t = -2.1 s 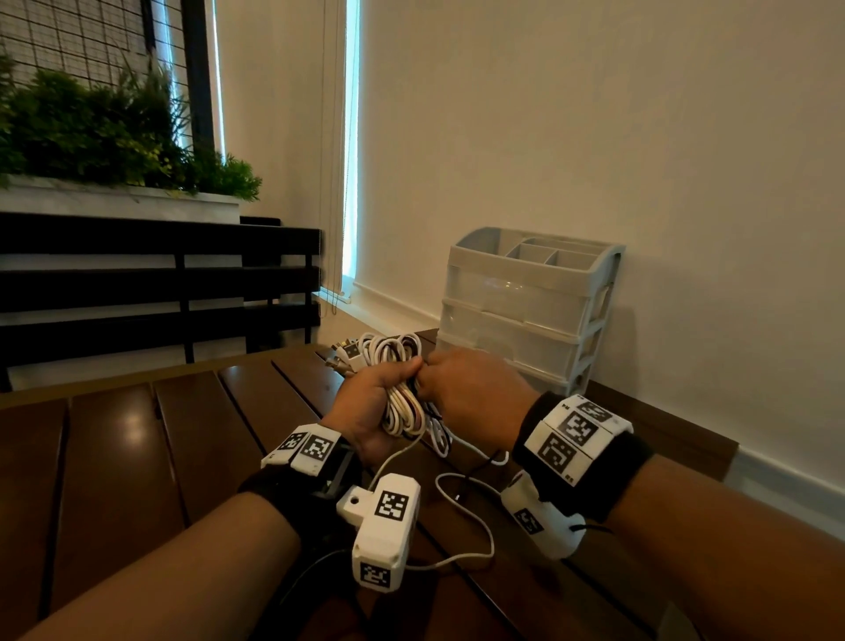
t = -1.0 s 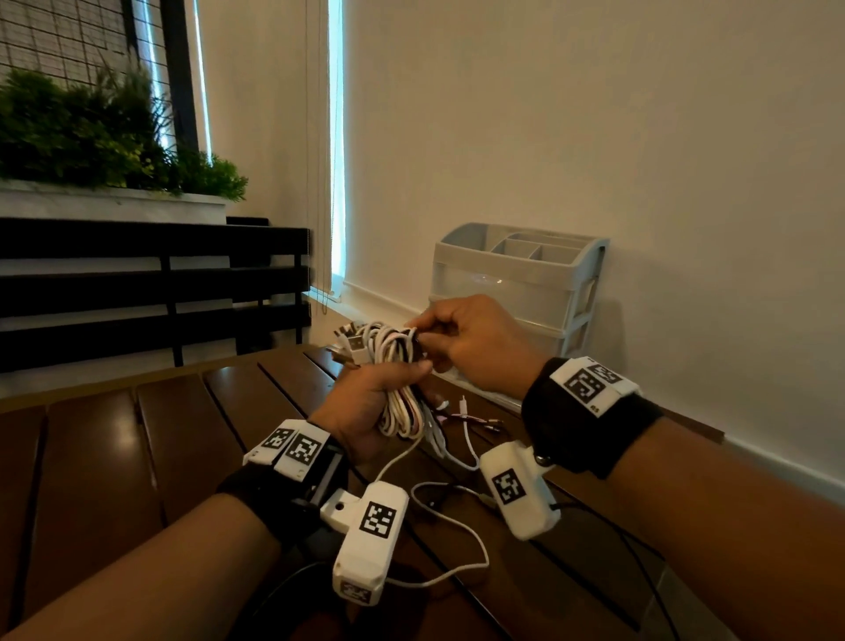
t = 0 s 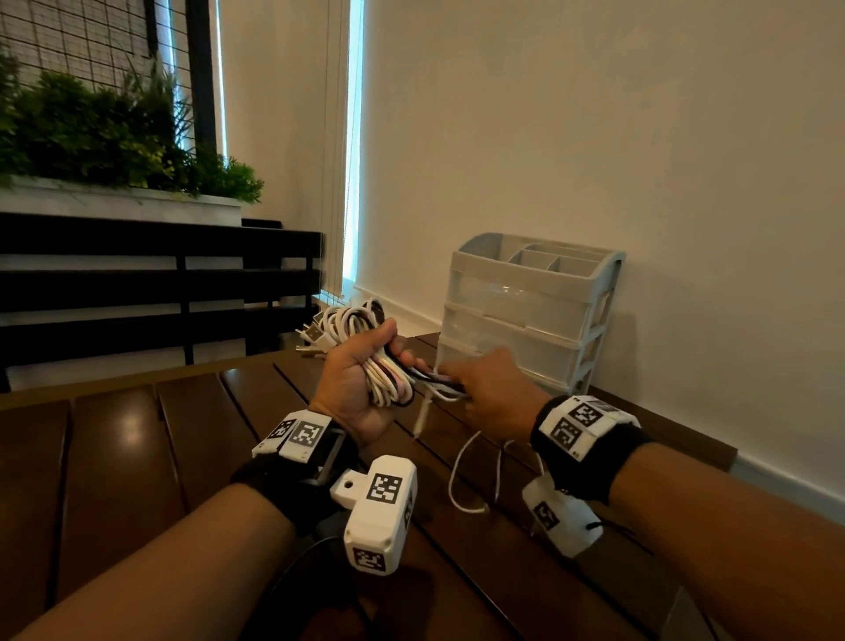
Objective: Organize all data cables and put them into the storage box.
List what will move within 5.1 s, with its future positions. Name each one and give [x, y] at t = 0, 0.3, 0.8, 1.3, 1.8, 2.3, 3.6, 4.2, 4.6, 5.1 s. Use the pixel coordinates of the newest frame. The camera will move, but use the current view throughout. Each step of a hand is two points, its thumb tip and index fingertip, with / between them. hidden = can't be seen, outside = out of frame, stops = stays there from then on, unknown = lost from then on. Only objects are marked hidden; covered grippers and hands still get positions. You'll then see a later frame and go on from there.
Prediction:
bundle of white and black data cables: [374, 353] [380, 362] [403, 381] [417, 389] [406, 374] [383, 364] [438, 406] [440, 407] [424, 402] [428, 395]
left hand: [395, 322]/[400, 342] [410, 337]/[411, 358] [440, 385]/[441, 387] [450, 390]/[455, 390] [441, 362]/[451, 377] [421, 344]/[421, 354] [473, 420]/[489, 409] [481, 429]/[474, 406] [461, 420]/[462, 405] [464, 403]/[462, 392]
right hand: [446, 395]/[437, 387] [476, 407]/[467, 396] [421, 350]/[419, 350] [422, 343]/[434, 362] [419, 338]/[417, 333] [409, 430]/[421, 428] [468, 417]/[486, 400] [460, 412]/[469, 382] [469, 399]/[462, 374] [462, 367]/[460, 362]

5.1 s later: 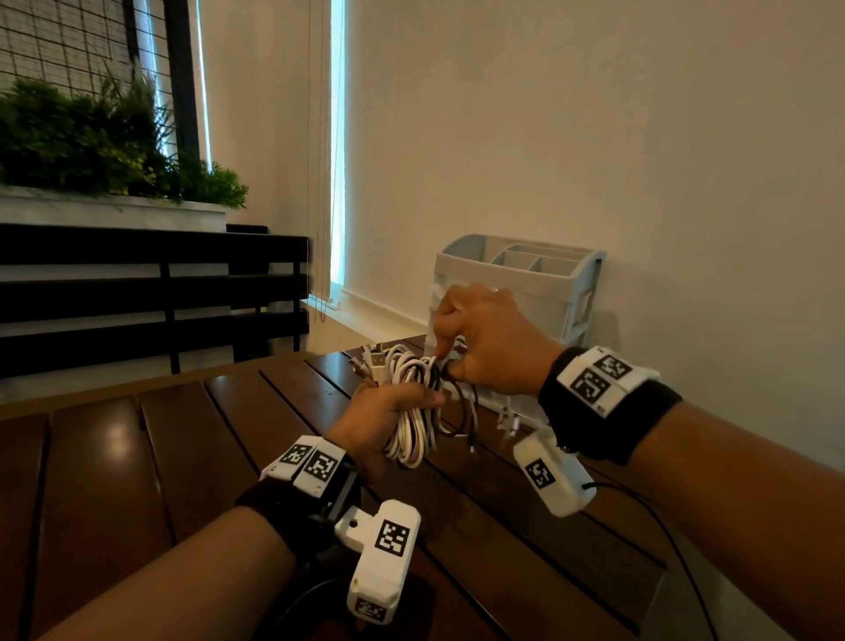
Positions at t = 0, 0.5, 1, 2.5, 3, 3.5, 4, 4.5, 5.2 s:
bundle of white and black data cables: [411, 397] [398, 392] [407, 396] [412, 399] [384, 383] [375, 378] [400, 391] stops
left hand: [446, 403]/[445, 392] [424, 389]/[440, 380] [433, 392]/[451, 387] [444, 420]/[461, 403] [409, 383]/[418, 390] [396, 372]/[405, 384] [424, 387]/[434, 382] [423, 386]/[442, 380] [423, 387]/[440, 371]
right hand: [444, 368]/[442, 363] [442, 404]/[423, 368] [436, 399]/[441, 375] [439, 379]/[436, 379] [421, 358]/[424, 382] [434, 362]/[427, 366] [423, 367]/[419, 377] [418, 357]/[408, 385] [411, 355]/[404, 337]

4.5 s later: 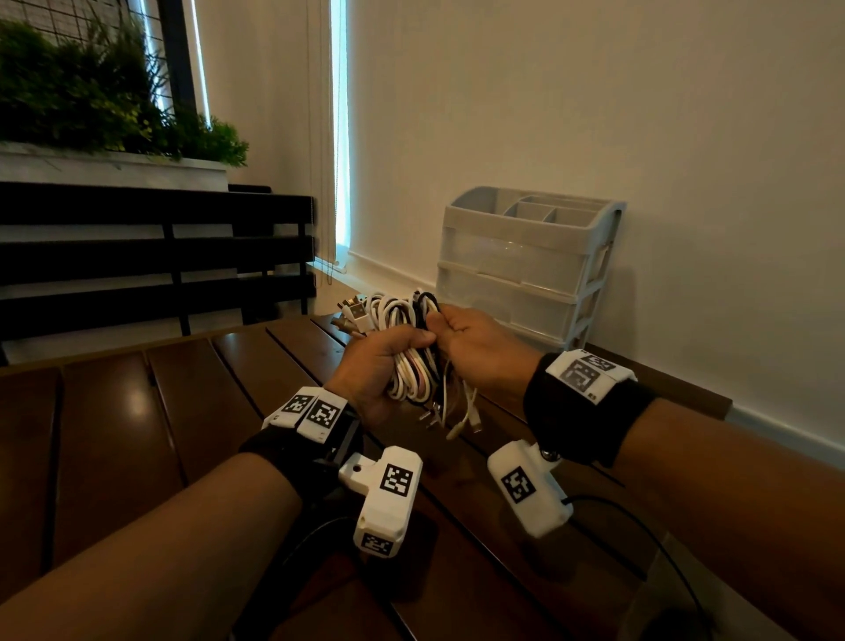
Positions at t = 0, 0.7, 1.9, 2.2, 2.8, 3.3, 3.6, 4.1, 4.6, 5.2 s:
bundle of white and black data cables: [407, 344] [406, 341] [374, 326] [367, 321] [375, 322] [376, 320] [379, 320] [387, 324] [376, 318] [371, 321]
left hand: [431, 339]/[450, 334] [432, 340]/[449, 325] [397, 317]/[406, 310] [389, 312]/[394, 303] [401, 317]/[410, 311] [399, 308]/[418, 303] [405, 312]/[417, 303] [418, 318]/[430, 324] [407, 306]/[421, 318] [400, 314]/[406, 309]
right hand: [426, 310]/[415, 338] [419, 308]/[412, 291] [477, 325]/[478, 335] [524, 296]/[527, 310] [409, 328]/[420, 306] [414, 314]/[407, 318] [414, 318]/[399, 322] [425, 339]/[423, 310] [403, 362]/[417, 372] [440, 405]/[428, 360]

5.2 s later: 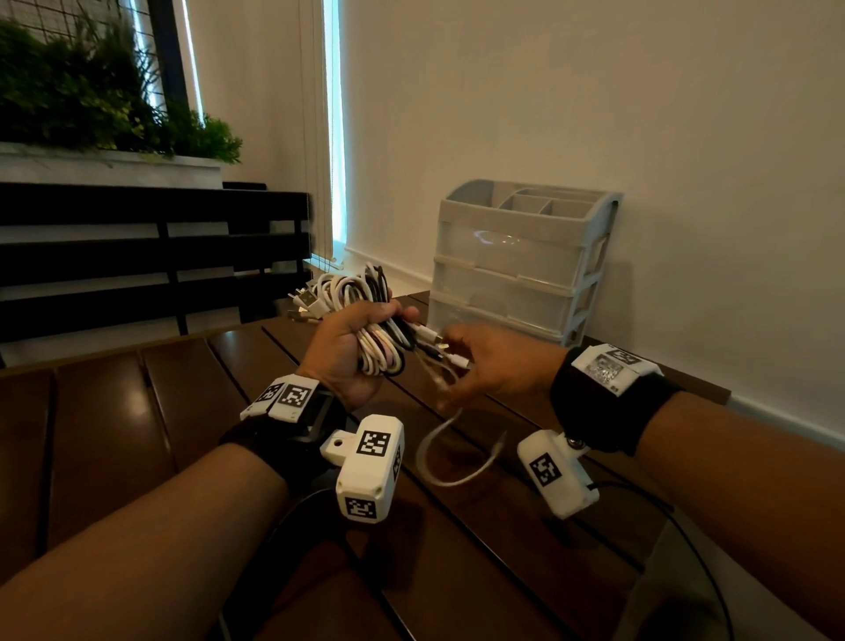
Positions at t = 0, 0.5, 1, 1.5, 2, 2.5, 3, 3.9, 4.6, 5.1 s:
bundle of white and black data cables: [366, 317] [371, 319] [374, 317] [385, 335] [405, 348] [403, 349] [408, 354] [402, 339] [412, 341] [417, 349]
left hand: [395, 309]/[401, 304] [399, 310]/[408, 309] [404, 311]/[409, 307] [413, 339]/[422, 336] [435, 361]/[442, 368] [430, 354]/[439, 360] [434, 366]/[437, 357] [423, 354]/[421, 337] [445, 365]/[440, 339] [443, 375]/[443, 352]
right hand: [437, 400]/[424, 355] [415, 339]/[404, 324] [418, 383]/[416, 385] [438, 384]/[441, 376] [446, 399]/[452, 373] [445, 376]/[440, 349] [443, 365]/[436, 333] [429, 341]/[446, 334] [448, 327]/[449, 327] [442, 334]/[448, 332]

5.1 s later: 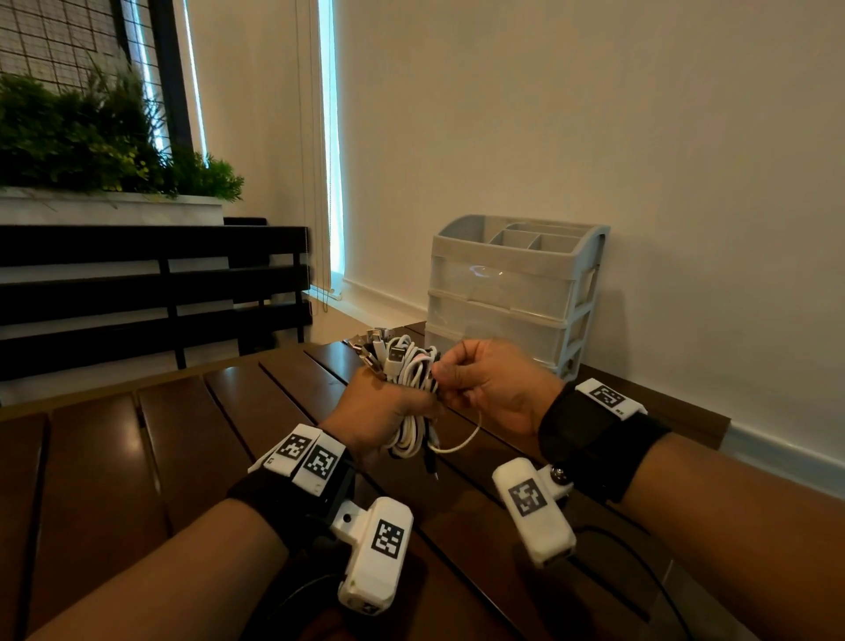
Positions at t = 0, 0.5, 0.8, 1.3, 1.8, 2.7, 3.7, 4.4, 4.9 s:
bundle of white and black data cables: [409, 387] [385, 373] [399, 374] [396, 376] [382, 373] [416, 293] [421, 326] [395, 341] [367, 330]
translucent plastic storage box with drawers: [511, 305] [511, 305] [511, 305] [511, 305] [511, 305] [506, 306] [480, 354] stops
clear plastic drawer: [498, 284] [498, 284] [498, 284] [498, 284] [498, 284] [498, 284] [498, 284] [470, 348] [470, 372]
left hand: [437, 413]/[436, 389] [417, 379]/[405, 379] [430, 378]/[418, 378] [438, 355]/[424, 367] [414, 369]/[408, 367] [456, 285]/[434, 283] [463, 308]/[443, 301] [446, 326]/[437, 331] [425, 318]/[421, 331]
right hand: [433, 372]/[439, 370] [445, 385]/[443, 382] [433, 390]/[430, 386] [431, 394]/[422, 389] [431, 405]/[411, 368] [503, 266]/[530, 223] [498, 293]/[498, 232] [509, 283]/[500, 234] [521, 288]/[509, 238]

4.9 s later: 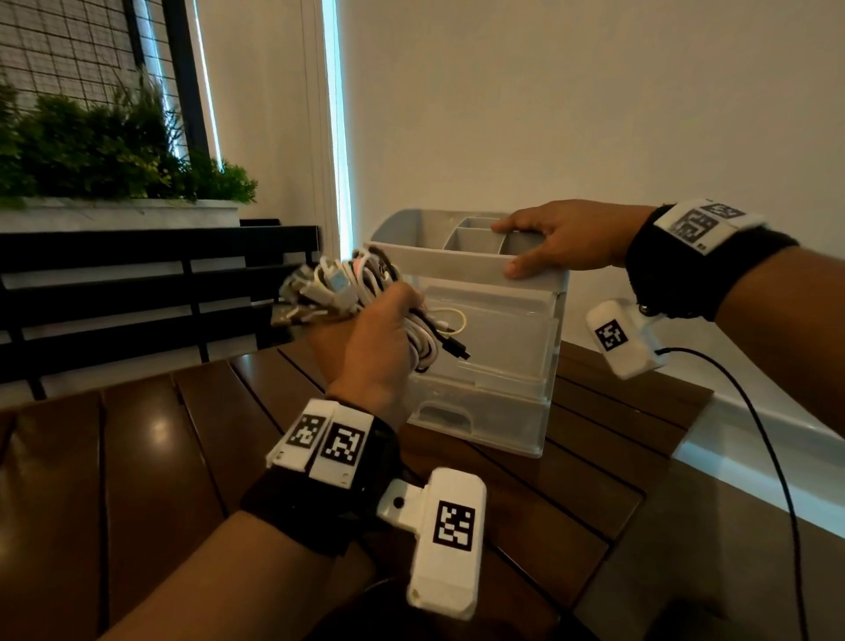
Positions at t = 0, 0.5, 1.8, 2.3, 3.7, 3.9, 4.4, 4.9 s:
bundle of white and black data cables: [370, 304] [452, 176] [477, 315] [450, 307] [459, 332] [459, 330] [469, 312] [469, 312]
clear plastic drawer: [456, 337] [459, 338] [459, 338] [459, 338] [458, 342] [455, 333] [466, 319] [466, 316]
left hand: [418, 294]/[412, 302] [448, 226]/[465, 175] [465, 322]/[472, 307] [460, 311]/[469, 288] [459, 337]/[459, 322] [465, 317]/[447, 316] [459, 305]/[452, 294] [444, 289]/[442, 283]
right hand: [502, 269]/[494, 226] [503, 270]/[493, 227] [483, 289]/[491, 240] [484, 316]/[487, 240] [483, 319]/[486, 238] [481, 286]/[494, 239] [493, 283]/[491, 237] [499, 310]/[490, 236]

